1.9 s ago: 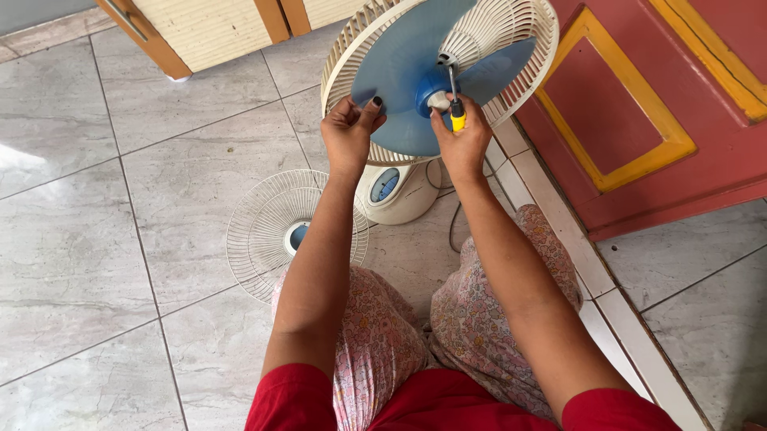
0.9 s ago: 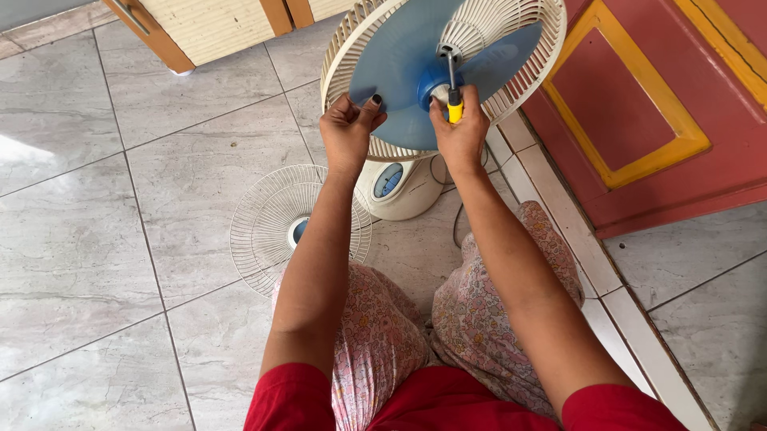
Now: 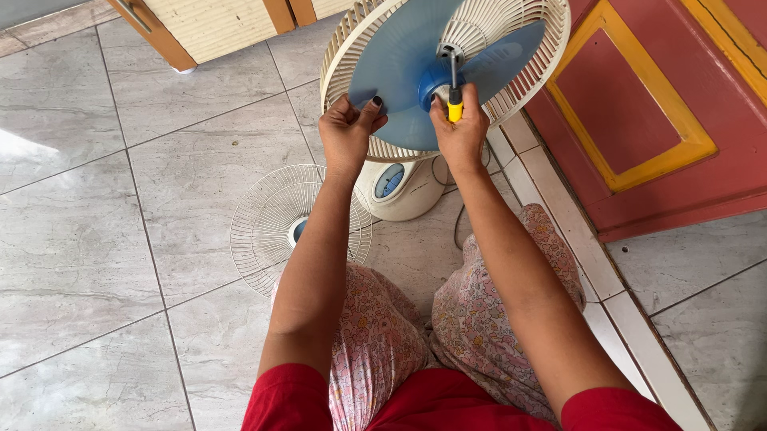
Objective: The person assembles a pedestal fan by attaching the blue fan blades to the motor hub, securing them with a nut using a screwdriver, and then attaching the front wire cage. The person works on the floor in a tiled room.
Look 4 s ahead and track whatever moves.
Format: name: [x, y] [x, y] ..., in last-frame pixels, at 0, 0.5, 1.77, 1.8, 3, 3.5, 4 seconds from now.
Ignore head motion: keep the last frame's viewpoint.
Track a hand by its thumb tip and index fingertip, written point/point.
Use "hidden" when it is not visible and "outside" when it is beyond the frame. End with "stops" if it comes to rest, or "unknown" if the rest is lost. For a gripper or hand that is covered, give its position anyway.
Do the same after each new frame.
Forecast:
yellow-handled screwdriver: [455, 97] [448, 98] [475, 92] [473, 92] [470, 96] [461, 97] [508, 92]
blue fan blades: [431, 77] [431, 78] [435, 87] [435, 87] [437, 85] [432, 84] [422, 90]
white blade nut: [440, 93] [436, 95] [442, 98] [442, 98] [443, 96] [441, 93] [422, 95]
white pedestal fan with rear cage: [443, 67] [441, 69] [439, 72] [439, 73] [442, 70] [441, 70] [416, 73]
left hand: [376, 100]/[377, 96] [376, 101]/[376, 97] [373, 98]/[361, 85] [375, 99]/[362, 87] [376, 102]/[371, 101] [372, 99]/[365, 104] [344, 98]/[335, 103]
right hand: [434, 99]/[452, 99] [431, 101]/[450, 94] [474, 102]/[482, 83] [472, 101]/[479, 84] [446, 105]/[464, 96] [446, 100]/[459, 96] [491, 95]/[495, 100]

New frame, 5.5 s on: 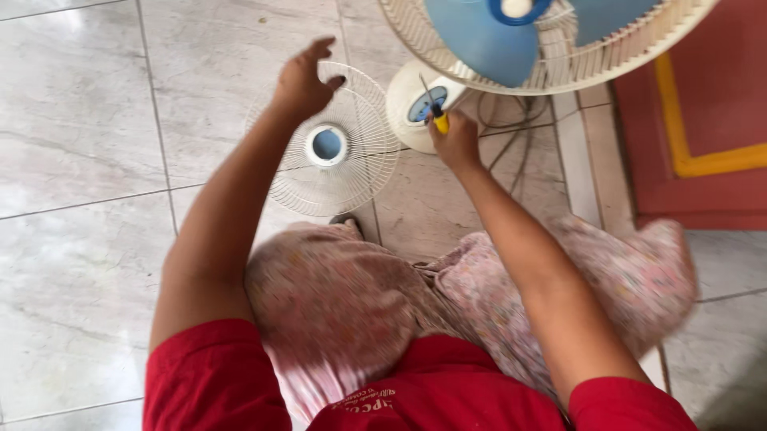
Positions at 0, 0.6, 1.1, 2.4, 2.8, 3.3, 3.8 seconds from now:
yellow-handled screwdriver: [439, 114] [394, 169] [485, 198] [498, 162] [440, 169] [428, 181] [449, 162]
white front wire cage: [325, 142] [315, 137] [390, 177] [411, 144] [413, 149] [412, 148] [426, 151]
round blue centre cap: [326, 144] [317, 138] [391, 178] [410, 149] [411, 153] [410, 154] [422, 162]
left hand: [340, 79]/[329, 34] [327, 106]/[316, 76] [327, 120]/[310, 94] [347, 149]/[351, 143] [347, 153]/[351, 146] [350, 150]/[354, 141] [367, 153]/[372, 141]
right hand: [429, 119]/[432, 115] [381, 175]/[387, 162] [466, 209]/[467, 186] [488, 165]/[501, 155] [438, 173]/[443, 157] [427, 189]/[431, 178] [435, 160]/[434, 167]

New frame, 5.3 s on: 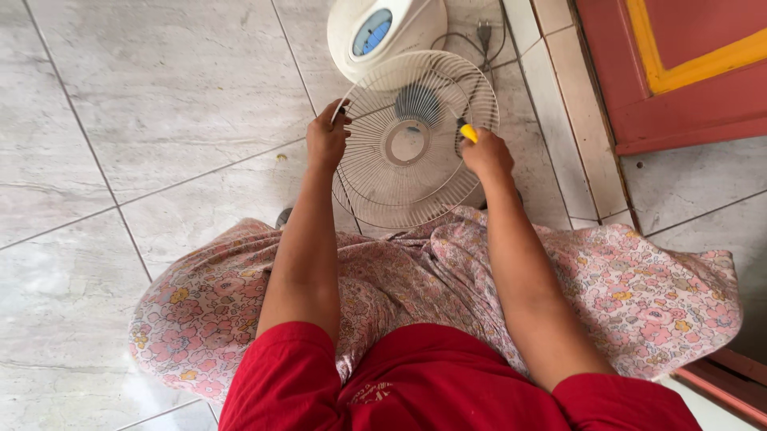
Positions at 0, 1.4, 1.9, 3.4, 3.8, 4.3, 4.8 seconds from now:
yellow-handled screwdriver: [465, 128] [472, 127] [467, 136] [401, 94] [407, 106] [399, 118] [391, 121]
white front wire cage: [411, 141] [347, 144] [350, 141] [388, 104] [384, 105] stops
left hand: [343, 111]/[347, 99] [269, 104]/[267, 71] [277, 113]/[271, 88] [337, 82]/[333, 54] stops
right hand: [464, 139]/[474, 131] [476, 144]/[484, 127] [468, 150]/[477, 135] [405, 126]/[414, 91] [411, 130]/[418, 100] [403, 142]/[408, 116] [399, 141]/[401, 113]

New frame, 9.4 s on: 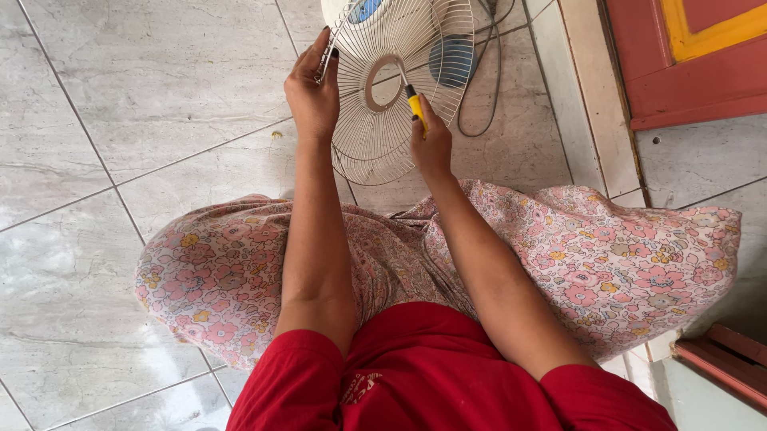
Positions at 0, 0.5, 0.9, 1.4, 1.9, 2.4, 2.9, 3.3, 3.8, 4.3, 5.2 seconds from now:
yellow-handled screwdriver: [412, 98] [419, 93] [439, 88] [437, 89] [428, 102] [432, 138] [433, 129] [433, 110] [429, 103] [477, 75] [474, 156]
white front wire cage: [389, 83] [389, 80] [398, 80] [400, 80] [364, 81] [407, 106] [399, 93] [413, 68] [409, 79] [418, 77] [435, 104]
left hand: [334, 57]/[328, 31] [337, 57]/[333, 30] [348, 60]/[350, 33] [353, 60]/[353, 30] [302, 52]/[286, 35] [361, 152]/[330, 164] [322, 111]/[318, 100] [358, 100]/[339, 80] [346, 78]/[339, 54] [351, 49]/[343, 2] [314, 122]/[287, 78]
right hand: [418, 119]/[423, 92] [426, 112]/[429, 88] [458, 87]/[454, 88] [452, 91]/[454, 87] [432, 113]/[436, 98] [437, 143]/[441, 133] [442, 134]/[445, 124] [441, 115]/[445, 104] [441, 113]/[441, 97] [490, 88]/[487, 64] [492, 171]/[493, 145]

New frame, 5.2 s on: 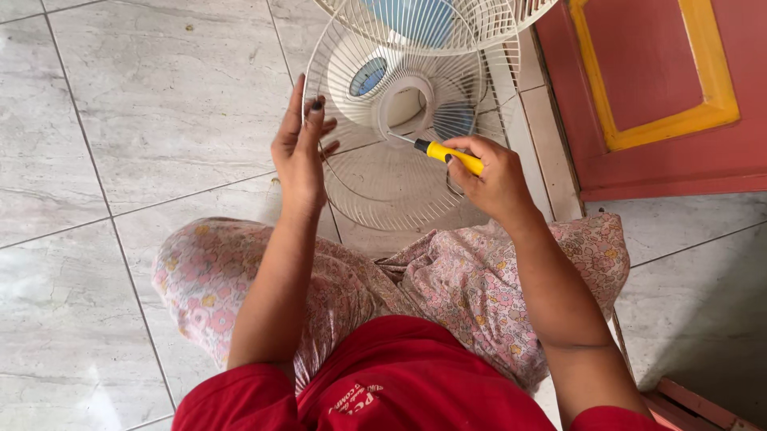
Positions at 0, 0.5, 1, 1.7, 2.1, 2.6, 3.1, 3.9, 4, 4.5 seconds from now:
yellow-handled screwdriver: [436, 151] [433, 150] [431, 152] [437, 147] [457, 124] [457, 117] [459, 109] [454, 104] [455, 106] [478, 103]
white front wire cage: [407, 109] [409, 108] [409, 103] [412, 103] [420, 108] [426, 113] [427, 117] [438, 122] [438, 122] [431, 110]
left hand: [317, 109]/[299, 81] [323, 112]/[306, 83] [329, 107]/[309, 77] [334, 108]/[315, 78] [334, 106]/[321, 77] [336, 109]/[324, 78] [351, 118]/[337, 81] [344, 109]/[337, 78] [341, 108]/[335, 77] [328, 105]/[320, 75]
right hand: [450, 162]/[450, 143] [446, 160]/[446, 143] [443, 174]/[454, 148] [445, 164]/[455, 149] [469, 134]/[482, 125] [468, 127]/[481, 118] [471, 122]/[482, 111] [466, 118]/[476, 109] [468, 120]/[478, 111] [490, 121]/[503, 115]

